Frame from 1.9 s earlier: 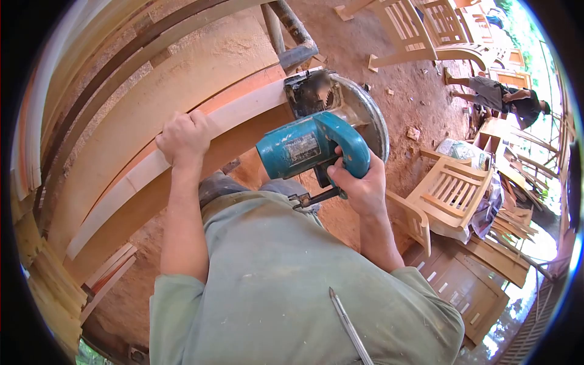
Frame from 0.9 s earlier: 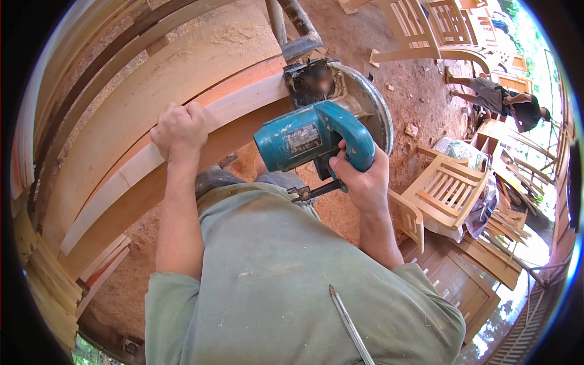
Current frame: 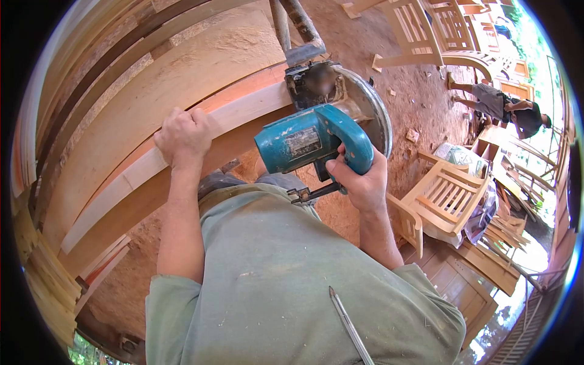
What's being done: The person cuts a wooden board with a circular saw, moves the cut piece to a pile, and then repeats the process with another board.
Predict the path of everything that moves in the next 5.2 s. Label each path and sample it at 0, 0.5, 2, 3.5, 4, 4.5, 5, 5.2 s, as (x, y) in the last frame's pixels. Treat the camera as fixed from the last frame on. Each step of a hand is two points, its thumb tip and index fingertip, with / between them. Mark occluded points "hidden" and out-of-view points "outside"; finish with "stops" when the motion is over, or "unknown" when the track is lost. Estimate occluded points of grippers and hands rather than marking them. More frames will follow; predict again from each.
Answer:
teal circular saw: (324, 130) (323, 126) (323, 122) (318, 117) (317, 114) (318, 111) (319, 103) (324, 98)
pale wooden board: (162, 155) (163, 155) (164, 155) (165, 156) (163, 155) (169, 153) (176, 141) (174, 142)
right hand: (330, 164)/(339, 152) (329, 161)/(339, 150) (331, 158)/(339, 148) (328, 160)/(337, 143) (327, 159)/(334, 141) (326, 157)/(333, 139) (324, 150)/(326, 136) (323, 150)/(323, 132)

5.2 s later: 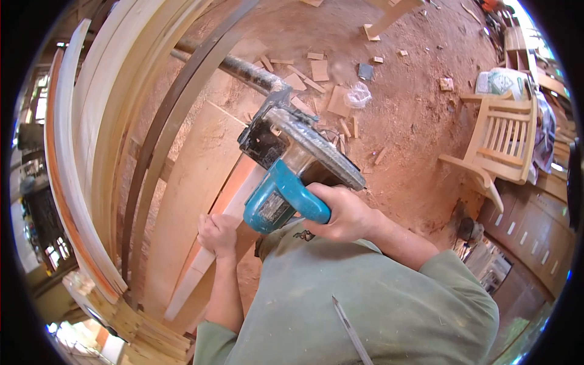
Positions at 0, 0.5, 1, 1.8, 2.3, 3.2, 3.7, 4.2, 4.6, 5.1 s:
teal circular saw: (290, 172) (294, 165) (275, 160) (413, 235) (435, 211) (443, 187) (423, 198) (326, 225) (318, 213) (317, 211)
pale wooden board: (214, 235) (215, 239) (216, 241) (207, 251) (255, 219) (231, 239) (213, 241) (223, 250) stops
left hand: (213, 215)/(216, 221) (213, 218)/(215, 225) (213, 215)/(217, 221) (221, 260)/(203, 264) (265, 252)/(260, 251) (199, 288)/(208, 275) (192, 266)/(187, 282) (238, 224)/(226, 226) (219, 219)/(223, 224) (218, 218)/(221, 222)
right hand: (308, 222)/(303, 204) (305, 223)/(298, 205) (290, 211)/(286, 192) (420, 239)/(422, 226) (440, 206)/(440, 200) (452, 185)/(451, 178) (424, 211)/(426, 198) (346, 249)/(345, 228) (338, 235)/(337, 218) (336, 233)/(342, 224)

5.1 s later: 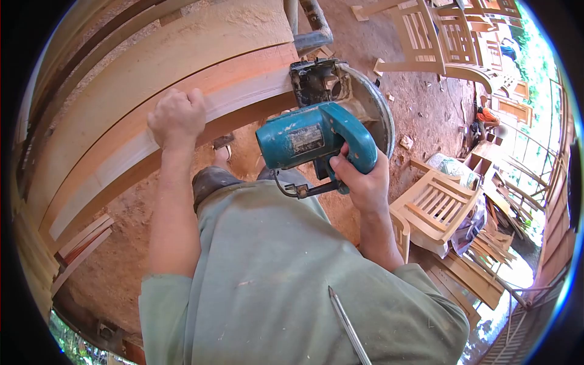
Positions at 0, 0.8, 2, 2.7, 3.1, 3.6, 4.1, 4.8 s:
teal circular saw: (327, 128) (327, 125) (324, 118) (323, 118) (322, 113) stops

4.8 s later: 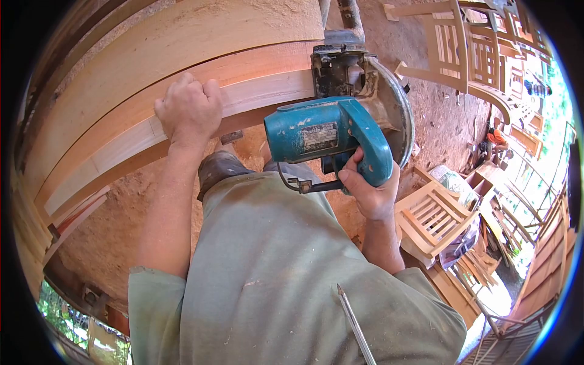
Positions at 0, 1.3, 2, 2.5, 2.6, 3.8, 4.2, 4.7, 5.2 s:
teal circular saw: (340, 120) (339, 115) (336, 107) (338, 98) (339, 96) (375, 173) (391, 215) (413, 197) (333, 42)
pale wooden board: (172, 120) (168, 123) (168, 121) (169, 117) (168, 118) (172, 112) (157, 100) (147, 164) (125, 306)
left hand: (204, 83)/(197, 95) (204, 83)/(197, 93) (204, 82)/(195, 92) (203, 79)/(196, 89) (204, 79)/(197, 89) (195, 73)/(189, 82) (77, 151)/(82, 165) (68, 223)/(71, 203) (114, 325)/(115, 319)
right hand: (341, 174)/(354, 162) (341, 170)/(354, 155) (339, 163)/(352, 149) (338, 154)/(352, 137) (338, 153)/(351, 136) (361, 188)/(369, 167) (387, 213)/(393, 206) (412, 213)/(423, 208) (383, 76)/(374, 74)

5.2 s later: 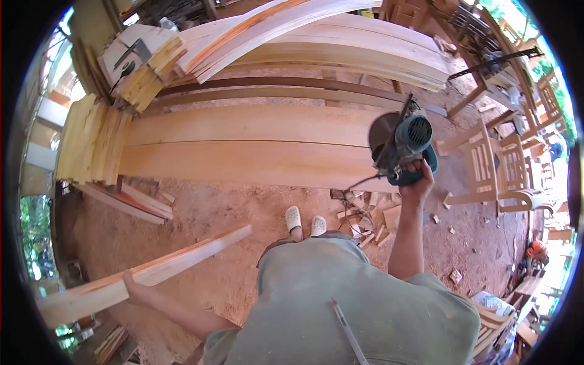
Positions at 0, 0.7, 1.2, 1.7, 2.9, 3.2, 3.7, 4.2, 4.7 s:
teal circular saw: (403, 146) (377, 126) (365, 126) stops
pale wooden board: (151, 274) (151, 335) (148, 237) (139, 223) (108, 218) (95, 209) (104, 204) (105, 198) (105, 198)
left hand: (125, 271)/(125, 273) (147, 322)/(146, 332) (159, 272)/(152, 269) (140, 243)/(133, 239) (113, 246)/(116, 250) (106, 246)/(109, 250) (97, 235)/(101, 240) (75, 199)/(78, 198) (83, 181)/(83, 175)
right hand: (425, 162)/(421, 161) (391, 144)/(388, 141) (135, 252)/(137, 220) (105, 225)/(104, 214) (89, 212)/(89, 198) (78, 206)/(78, 194) (87, 195)/(88, 185) (91, 196)/(92, 184) (152, 236)/(160, 233)

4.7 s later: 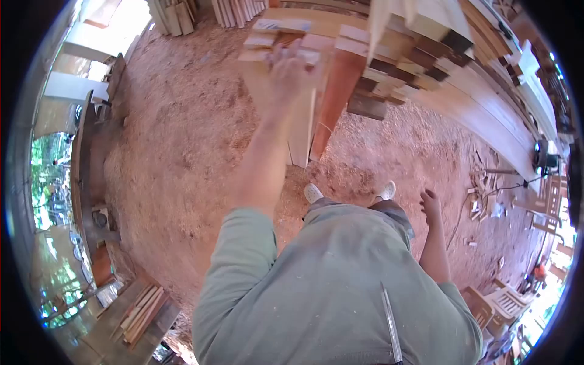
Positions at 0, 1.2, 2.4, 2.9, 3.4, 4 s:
teal circular saw: (546, 157) (546, 157) (546, 157) (544, 162) (555, 171) (551, 227)
orange-streaked wooden board: (516, 50) (516, 50) (521, 120) (513, 119) (512, 106) (525, 166)
left hand: (320, 63)/(303, 51) (519, 93)/(514, 87) (501, 185)/(501, 174) (505, 152)/(504, 145) (514, 132)/(508, 118) (521, 171)/(520, 159)
right hand: (418, 191)/(420, 188) (461, 254)/(460, 256) (540, 185)/(541, 183) (542, 171)/(539, 166) (552, 185)/(551, 179) (544, 236)/(544, 235)

